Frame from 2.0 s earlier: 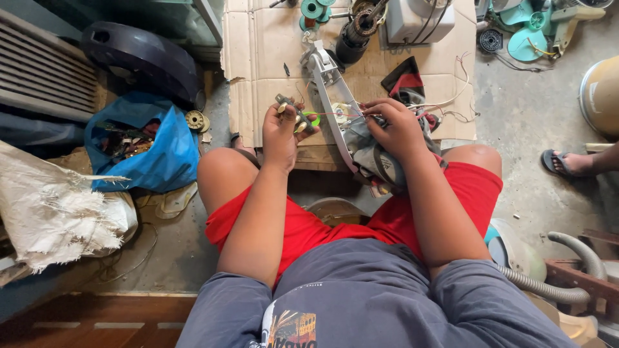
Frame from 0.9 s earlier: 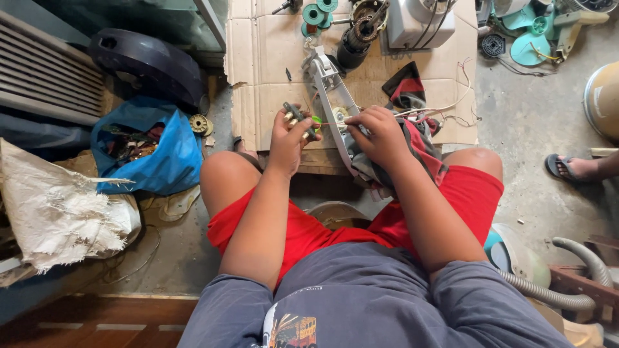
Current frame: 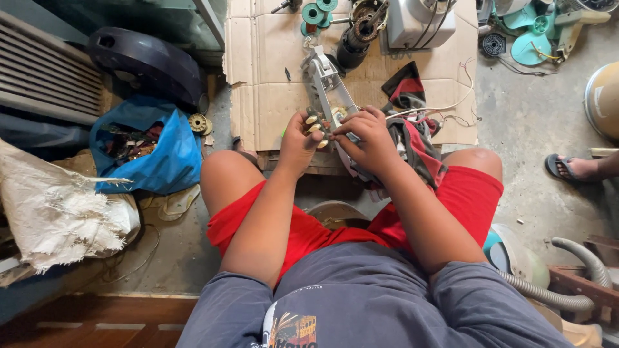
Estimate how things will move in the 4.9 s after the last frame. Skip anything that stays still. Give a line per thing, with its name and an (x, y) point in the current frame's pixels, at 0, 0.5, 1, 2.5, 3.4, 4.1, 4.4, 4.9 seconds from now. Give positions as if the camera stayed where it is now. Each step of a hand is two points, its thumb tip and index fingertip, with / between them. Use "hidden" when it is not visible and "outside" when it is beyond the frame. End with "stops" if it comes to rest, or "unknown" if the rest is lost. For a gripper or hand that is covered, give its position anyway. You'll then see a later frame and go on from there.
push-button fan switch with cream buttons: (317, 130) (319, 132) (332, 139) (349, 149) (338, 141) (312, 125) (314, 126) (313, 130)
left hand: (323, 133)/(317, 120) (317, 129)/(319, 120) (304, 119)/(336, 130) (322, 128)/(352, 127) (353, 168)/(301, 96) (320, 125)/(317, 117) (318, 140)/(317, 105) (306, 144)/(316, 103)
right hand: (333, 136)/(336, 134) (339, 137)/(341, 136) (347, 131)/(351, 134) (379, 142)/(379, 154) (362, 138)/(363, 140) (350, 86)/(351, 85) (335, 70)/(326, 61) (337, 88)/(341, 83)

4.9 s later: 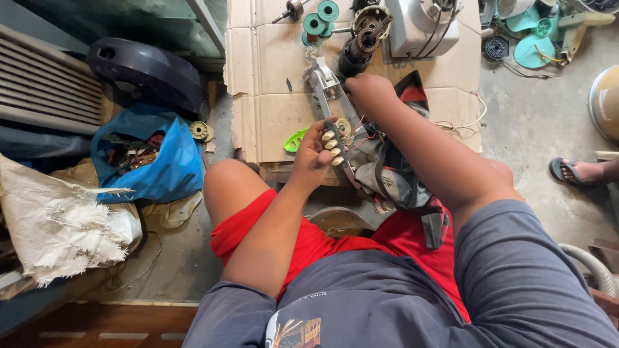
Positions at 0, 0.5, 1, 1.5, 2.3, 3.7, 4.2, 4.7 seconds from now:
push-button fan switch with cream buttons: (334, 142) (341, 140) (370, 140) (390, 141) (375, 127) (341, 118) (342, 118) (346, 122)
red, black and grey striped cloth: (396, 162) (396, 162) (396, 162) (396, 162) (418, 151) hidden hidden (473, 18)
small black hand tool: (344, 83) (396, 89) (403, 130) (436, 121) hidden hidden hidden hidden
left hand: (328, 157)/(335, 114) (340, 145)/(335, 115) (384, 160)/(369, 128) (402, 155)/(386, 130) (378, 125)/(365, 117) (348, 113)/(332, 109) (349, 111)/(337, 112) (349, 114)/(340, 115)
right hand: (352, 96)/(356, 91) (398, 102)/(405, 96) (395, 134)/(397, 127) (428, 120)/(420, 122) (437, 131)/(447, 130) unknown

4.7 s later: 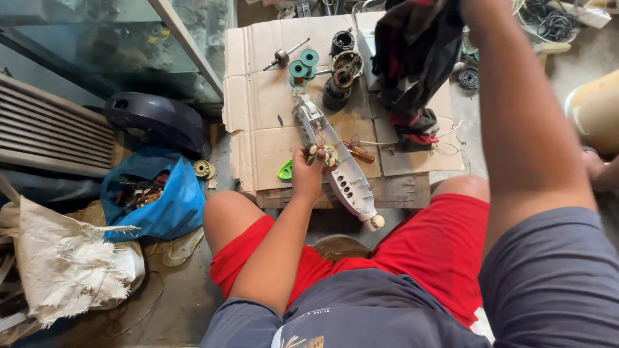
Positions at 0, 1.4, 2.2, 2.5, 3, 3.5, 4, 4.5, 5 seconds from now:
push-button fan switch with cream buttons: (321, 154) (321, 155) (340, 163) (343, 164) (346, 163) (343, 166) (343, 170) (347, 169) (351, 166)
red, black and grey striped cloth: (414, 63) (415, 83) (420, 90) stops
small black hand tool: hidden hidden (360, 151) (366, 147) (376, 142) stops
left hand: (322, 146)/(316, 149) (320, 151)/(315, 146) (341, 165)/(336, 150) (348, 167)/(342, 151) (350, 164)/(342, 150) (339, 150)/(343, 156) (343, 153)/(345, 160) (350, 149)/(349, 156) (353, 146)/(355, 157)
right hand: outside (423, 105)/(432, 111) (357, 151)/(355, 146) (358, 149)/(358, 150) (369, 143)/(367, 146) (370, 142)/(365, 150) (369, 144)/(368, 154) (375, 144)/(371, 151) (370, 145)/(369, 149)

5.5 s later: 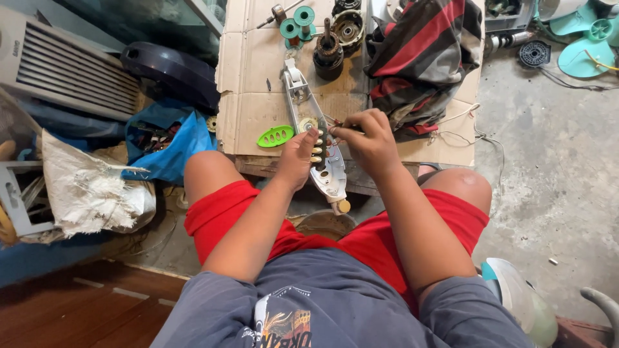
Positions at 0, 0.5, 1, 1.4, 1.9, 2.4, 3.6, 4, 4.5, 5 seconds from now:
push-button fan switch with cream buttons: (319, 146) (315, 146) (318, 146) (317, 146) (319, 146) (320, 145) (319, 135) (317, 132) (319, 131) (310, 132)
small black hand tool: (348, 127) (346, 123) (345, 128) (347, 123) (346, 127) (351, 125) (351, 129) (349, 128) (351, 127) (384, 134)
left hand: (318, 125)/(327, 137) (317, 123)/(326, 137) (318, 126)/(326, 137) (317, 124)/(327, 137) (317, 124)/(327, 136) (321, 123)/(330, 135) (330, 144)/(331, 140) (328, 144)/(331, 141) (327, 145)/(331, 140) (299, 120)/(308, 104)
right hand: (340, 127)/(334, 132) (338, 122)/(334, 130) (338, 125)/(333, 132) (339, 124)/(335, 132) (341, 124)/(334, 132) (345, 124)/(335, 132) (348, 128)/(343, 136) (346, 125)/(341, 135) (347, 125)/(343, 135) (368, 124)/(366, 120)

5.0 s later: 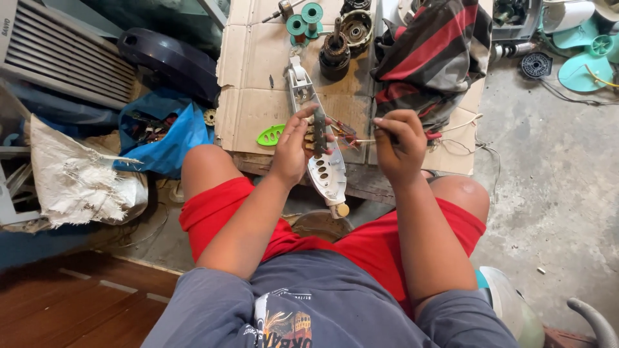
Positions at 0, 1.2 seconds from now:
push-button fan switch with cream buttons: (315, 132) (323, 162)
small black hand tool: (391, 137) (341, 142)
left hand: (305, 120)/(314, 104) (324, 153)/(330, 148)
right hand: (375, 127)/(374, 123) (339, 137)/(332, 148)

